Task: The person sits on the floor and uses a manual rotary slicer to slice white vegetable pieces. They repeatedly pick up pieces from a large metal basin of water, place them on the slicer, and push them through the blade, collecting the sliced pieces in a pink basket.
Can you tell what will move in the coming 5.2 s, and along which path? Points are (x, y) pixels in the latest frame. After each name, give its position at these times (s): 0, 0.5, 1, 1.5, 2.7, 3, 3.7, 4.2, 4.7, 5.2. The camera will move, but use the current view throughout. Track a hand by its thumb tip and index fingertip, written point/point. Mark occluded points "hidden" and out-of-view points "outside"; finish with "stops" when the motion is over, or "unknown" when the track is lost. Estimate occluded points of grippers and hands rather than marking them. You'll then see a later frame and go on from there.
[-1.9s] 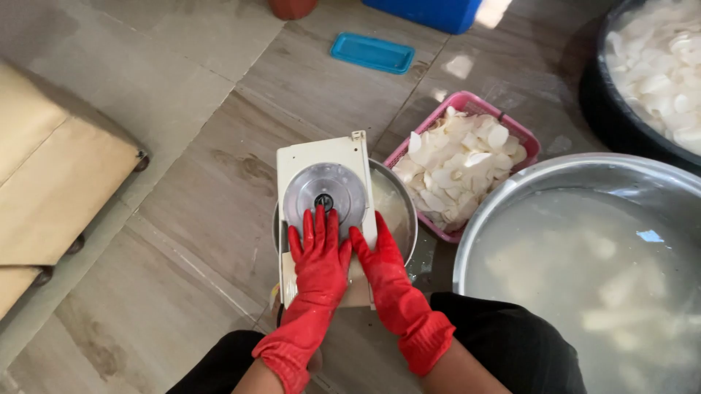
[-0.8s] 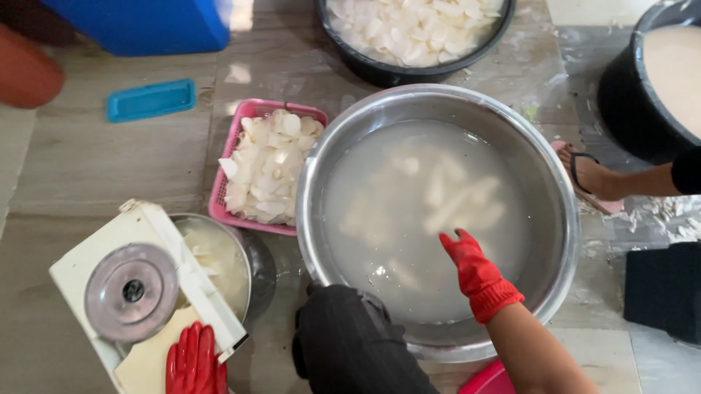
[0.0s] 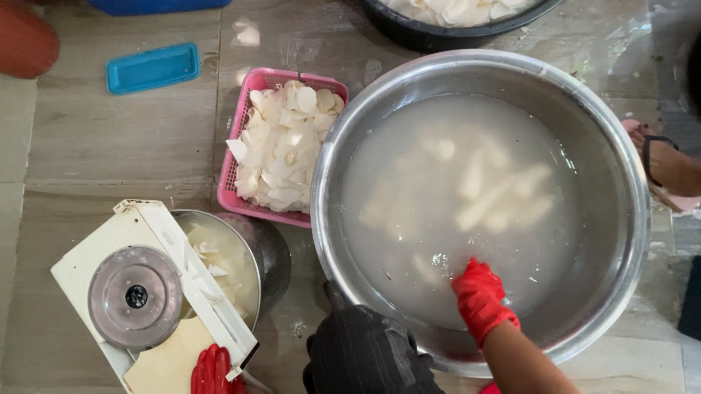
peeled white vegetable piece: hidden hidden (411, 266) (369, 239) (184, 372) (136, 325) (178, 354) (159, 337) (149, 322) (139, 311)
left hand: (231, 371)/(223, 350) (225, 376)/(223, 349) (202, 347)/(206, 326) (319, 260)/(310, 219) (166, 388)/(176, 368) (146, 349)/(130, 320) (183, 371)/(163, 342) (169, 362)/(151, 331) (157, 344)/(141, 315) (146, 339)/(133, 310)
right hand: (459, 275)/(474, 259) (390, 295)/(392, 278) (408, 261)/(406, 247) (369, 225)/(356, 208) (202, 323)/(205, 288) (155, 327)/(189, 282) (162, 319)/(197, 269) (154, 322)/(191, 273) (135, 328)/(183, 278) (142, 322)/(187, 275)

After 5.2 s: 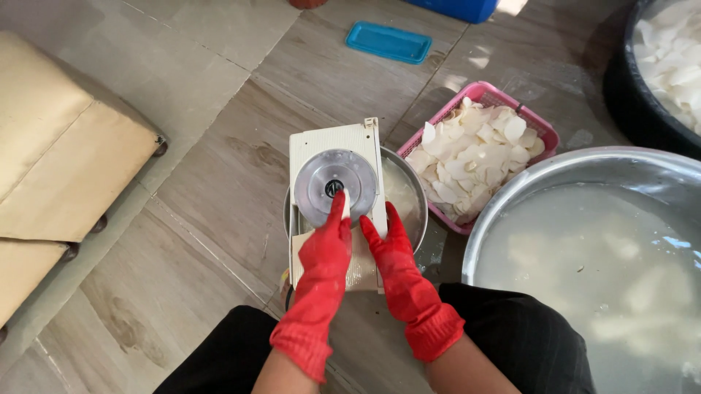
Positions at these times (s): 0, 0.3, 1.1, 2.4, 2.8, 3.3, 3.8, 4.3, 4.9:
peeled white vegetable piece: (346, 204) (342, 262) (340, 250) (340, 202) (339, 202) (339, 200) (340, 201) (342, 201) (342, 230)
left hand: (343, 225)/(338, 200) (337, 284)/(336, 251) (338, 258)/(335, 237) (339, 222)/(332, 213) (339, 221)/(329, 210) (340, 219)/(329, 206) (343, 220)/(332, 213) (346, 220)/(334, 218) (343, 242)/(333, 240)

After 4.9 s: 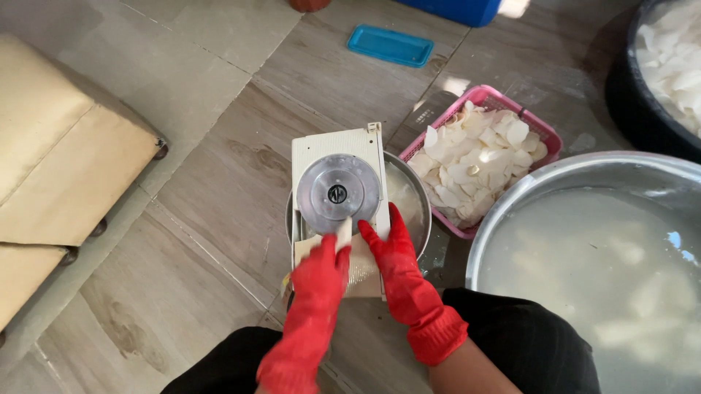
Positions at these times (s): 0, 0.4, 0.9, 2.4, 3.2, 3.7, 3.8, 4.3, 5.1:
peeled white vegetable piece: (344, 233) (349, 212) (343, 225) (339, 223) (344, 224) (340, 202) (340, 193) (338, 199) (343, 216)
left hand: (345, 245)/(335, 243) (351, 229)/(339, 227) (346, 238)/(334, 236) (343, 238)/(332, 240) (349, 238)/(340, 246) (345, 214)/(341, 222) (344, 203)/(337, 209) (341, 212)/(336, 220) (344, 225)/(341, 236)

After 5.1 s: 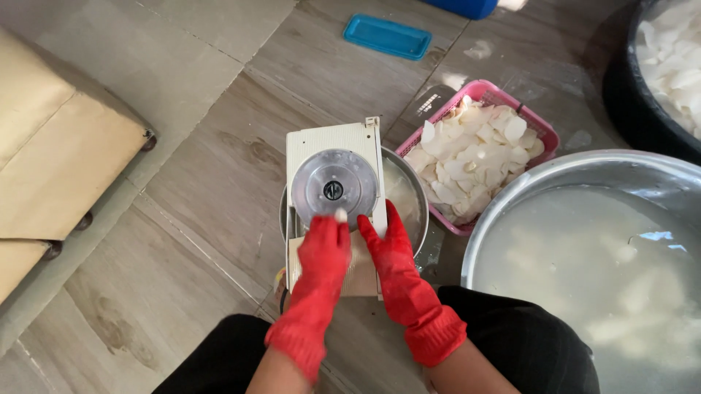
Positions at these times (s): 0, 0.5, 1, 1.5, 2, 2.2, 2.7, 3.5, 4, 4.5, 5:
peeled white vegetable piece: (341, 216) (343, 208) (344, 201) (339, 201) hidden hidden hidden (346, 208) (335, 218) (359, 220) (337, 246)
left hand: (341, 225)/(339, 236) (341, 220)/(329, 188) (343, 211)/(339, 185) (338, 211)/(336, 183) (339, 205)/(339, 180) (337, 245)/(341, 222) (338, 249)/(342, 226) (350, 210)/(341, 184) (334, 218)/(330, 195) (356, 228)/(349, 213) (313, 234)/(308, 208)

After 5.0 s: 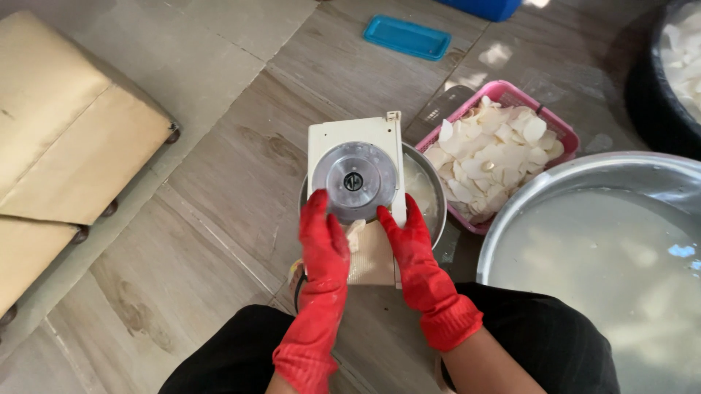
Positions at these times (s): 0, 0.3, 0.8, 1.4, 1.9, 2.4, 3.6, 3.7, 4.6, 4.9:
peeled white vegetable piece: hidden hidden hidden hidden hidden hidden hidden hidden (494, 298) (516, 281)
left hand: (332, 220)/(328, 195) (355, 227)/(361, 196) (356, 210)/(361, 175) (360, 237)/(366, 201) (362, 230)/(367, 196) (361, 220)/(365, 189) (351, 261)/(365, 234) (348, 272)/(365, 237) (501, 245)/(495, 229) (488, 244)/(480, 231)
right hand: (373, 204)/(403, 195) (376, 204)/(405, 196) (378, 203)/(406, 195) (378, 202)/(406, 195) (376, 203)/(404, 194) (376, 202)/(404, 193) (663, 201)/(674, 175) (624, 244)/(637, 235) (483, 309)/(497, 288) (528, 281)/(512, 286)

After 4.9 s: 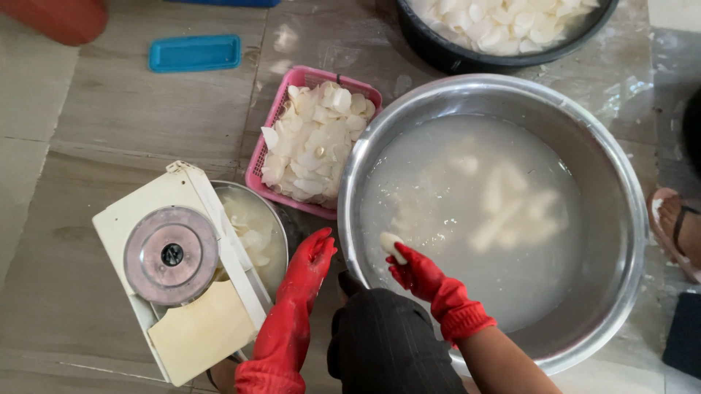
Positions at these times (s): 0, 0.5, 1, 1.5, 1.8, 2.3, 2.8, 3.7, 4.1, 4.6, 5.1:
peeled white vegetable piece: (392, 246) (239, 235) (199, 305) (200, 290) (209, 312) (212, 319) (209, 301) (206, 303) (210, 317) (209, 314) (203, 298)
left hand: (333, 243)/(328, 230) (234, 223)/(252, 211) (209, 311)/(179, 293) (213, 287)/(184, 280) (219, 303)/(193, 300) (222, 309)/(198, 304) (220, 296)/(197, 294) (219, 298)/(192, 296) (217, 308)/(199, 307) (217, 304)/(196, 303) (217, 296)/(200, 297)
right hand: (398, 243)/(393, 251) (265, 247)/(248, 211) (207, 255)/(217, 223) (183, 289)/(209, 247) (194, 279)/(220, 242) (196, 279)/(218, 241) (194, 278)/(220, 240) (201, 279)/(223, 242) stops

